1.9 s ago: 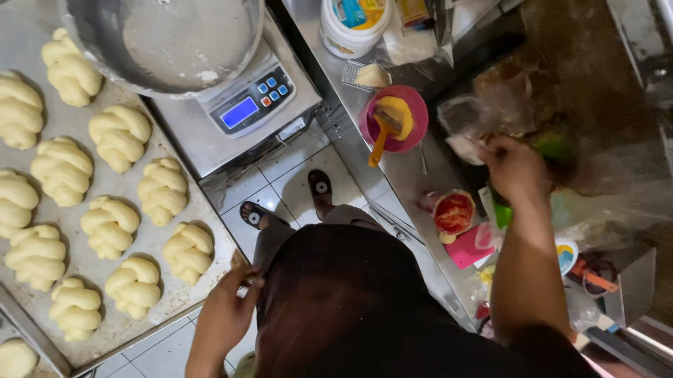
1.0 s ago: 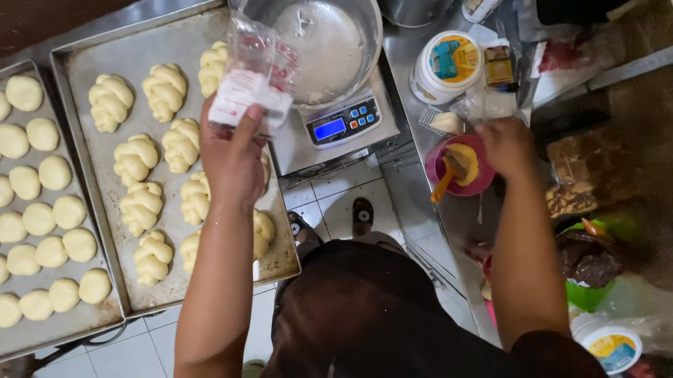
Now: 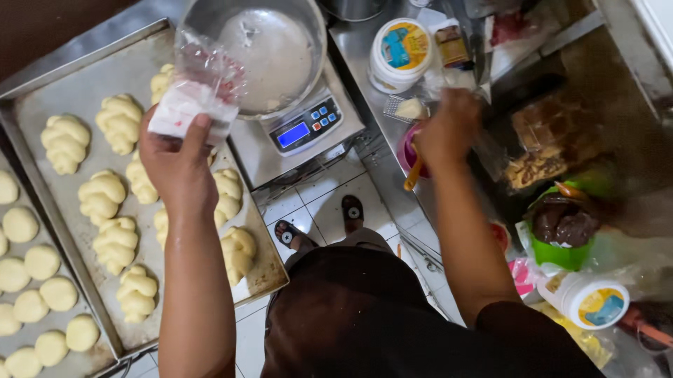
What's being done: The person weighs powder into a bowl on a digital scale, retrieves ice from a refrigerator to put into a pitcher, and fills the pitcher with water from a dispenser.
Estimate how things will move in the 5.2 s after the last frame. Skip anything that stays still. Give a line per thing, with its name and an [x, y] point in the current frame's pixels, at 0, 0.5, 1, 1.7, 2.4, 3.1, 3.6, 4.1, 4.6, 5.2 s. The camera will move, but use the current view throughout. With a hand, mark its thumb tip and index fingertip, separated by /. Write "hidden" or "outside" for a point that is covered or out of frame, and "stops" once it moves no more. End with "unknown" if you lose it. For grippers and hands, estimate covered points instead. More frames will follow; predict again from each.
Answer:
small plastic packet of white powder: [200, 92] [228, 80] [218, 62] [222, 61] [219, 63] [209, 71] [165, 61] [209, 71] [217, 67] [199, 71]
long clear plastic bag: [478, 131] [540, 68] [497, 94] stops
left hand: [202, 121]/[175, 114] [227, 101]/[220, 81] [216, 88]/[212, 65] [219, 89]/[222, 67] [216, 84]/[215, 64] [208, 92]/[203, 77] [168, 87]/[149, 69] [208, 94]/[197, 73] [215, 89]/[206, 70] [200, 91]/[189, 75]
right hand: [426, 126]/[445, 98] [511, 140]/[561, 125] [482, 155]/[504, 141] [436, 166]/[452, 144] [403, 180]/[409, 156] [384, 198]/[386, 174] [370, 194]/[371, 170] [361, 193]/[360, 171] [362, 197]/[361, 175] [358, 198]/[357, 176]

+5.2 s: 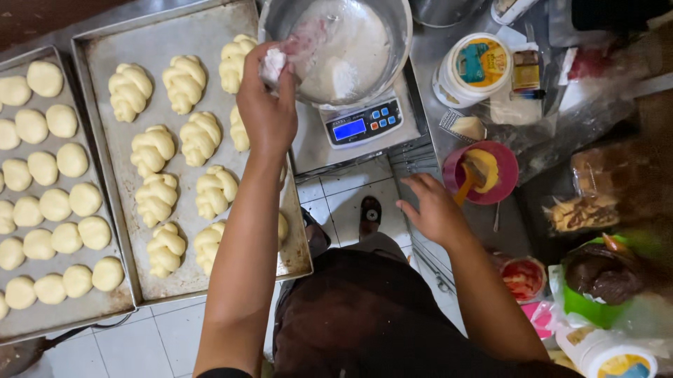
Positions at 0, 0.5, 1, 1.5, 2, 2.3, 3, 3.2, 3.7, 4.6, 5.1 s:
small plastic packet of white powder: [291, 53] [281, 45] [306, 57] [229, 102] outside outside outside outside outside outside outside
steel mixing bowl: [335, 44] [335, 44] [335, 44] [323, 46] [269, 48] [105, 229] outside outside outside outside outside
left hand: [286, 72]/[281, 55] [280, 69]/[271, 49] [298, 81]/[292, 62] [227, 129]/[222, 120] outside outside outside outside outside outside outside
right hand: [400, 207]/[404, 185] [400, 205]/[403, 182] [403, 203]/[405, 180] [395, 80]/[401, 85] [346, 60]/[355, 59] unknown

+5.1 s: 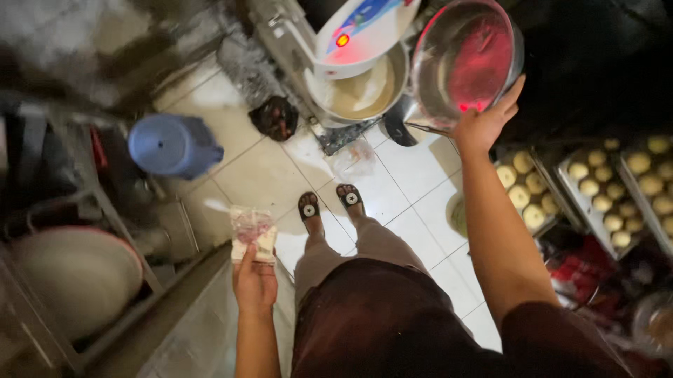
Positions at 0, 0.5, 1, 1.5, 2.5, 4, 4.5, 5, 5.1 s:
small plastic packet of white powder: [252, 234] [361, 163] [531, 317] outside outside outside stops
steel mixing bowl: [466, 61] [506, 285] outside outside outside outside stops
left hand: [254, 249]/[253, 239] [362, 189]/[362, 179] [561, 353]/[561, 343] outside outside outside outside outside outside
right hand: [477, 119]/[525, 81] [505, 324]/[528, 320] outside outside outside outside outside outside outside

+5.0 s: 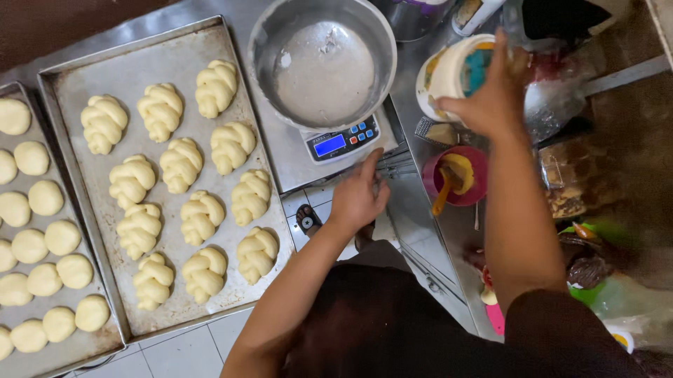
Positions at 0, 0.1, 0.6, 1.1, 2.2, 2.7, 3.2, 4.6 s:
white plastic jar with yellow label: [450, 82] [448, 90] [325, 67] [306, 51] [291, 45] [295, 54] [299, 54] [300, 54]
white jar lid with teal and yellow sticker: [478, 71] [484, 83] [364, 60] [349, 41] [372, 28] [361, 33] [368, 29] [367, 23]
left hand: [384, 189]/[384, 156] [387, 176]/[385, 151] [319, 94]/[287, 19] [294, 63]/[300, 17] [272, 54]/[285, 29] [284, 65]/[273, 12] [290, 64]/[273, 10] [293, 63]/[275, 7]
right hand: [439, 110]/[501, 35] [442, 126]/[506, 31] [361, 84]/outside [338, 94]/outside [365, 60]/outside [376, 15]/[366, 29] [377, 6]/[368, 16] [376, 2]/[363, 14]

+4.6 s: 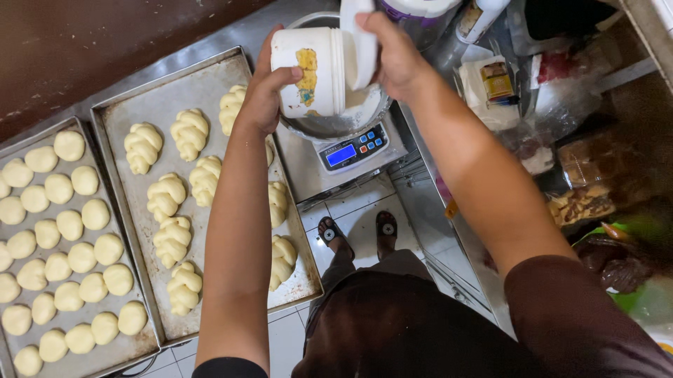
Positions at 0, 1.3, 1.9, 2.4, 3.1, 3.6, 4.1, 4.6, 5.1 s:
white plastic jar with yellow label: [307, 72] [303, 72] [303, 73] [280, 65] [286, 68] [306, 81] [314, 74] [445, 59] [440, 89]
white jar lid with teal and yellow sticker: [359, 40] [376, 40] [357, 41] [377, 47] [363, 44] [341, 62] [353, 61] [476, 53] [447, 79]
left hand: [296, 80]/[279, 34] [289, 82]/[288, 45] [287, 86]/[284, 46] [241, 80]/[266, 50] [242, 98]/[268, 62] [284, 89]/[312, 68] [297, 83]/[321, 66] [292, 129]/[282, 111] [388, 187]/[382, 148]
right hand: [366, 20]/[356, 32] [390, 16]/[367, 19] [370, 30]/[355, 30] [397, 29]/[367, 26] [375, 45]/[358, 8] [324, 113]/[318, 24] [338, 125]/[345, 12] [436, 96]/[491, 9] [424, 123]/[456, 58]

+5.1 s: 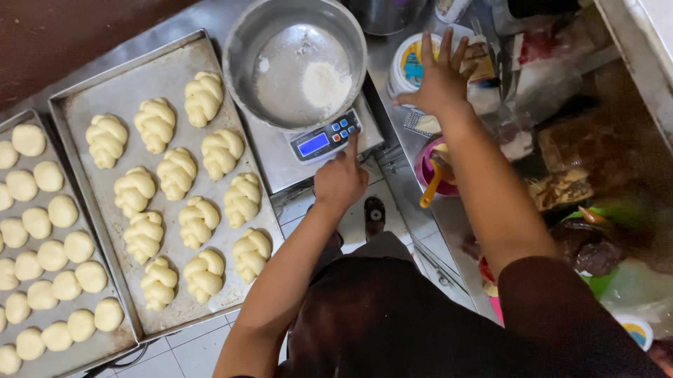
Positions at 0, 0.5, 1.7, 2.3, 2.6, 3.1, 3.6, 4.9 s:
white plastic jar with torn yellow label: [629, 332] [629, 332] [626, 355] [276, 259] [210, 134] [220, 46] [238, 45] [252, 51]
white jar lid with yellow and blue sticker: [635, 334] [635, 334] [659, 358] [312, 266] [255, 124] [258, 30] [275, 32] [316, 12]
left hand: [361, 177]/[355, 137] [365, 182]/[355, 141] [322, 272]/[329, 248] [273, 232]/[316, 198] [239, 149]/[217, 84] [225, 66]/[225, 34] [239, 65]/[239, 33] [239, 60]/[235, 24]
right hand: [398, 109]/[429, 40] [398, 177]/[407, 145] [591, 336]/outside [308, 299]/[338, 201] [268, 140]/[275, 55] [287, 104]/outside [290, 95]/outside [329, 60]/outside

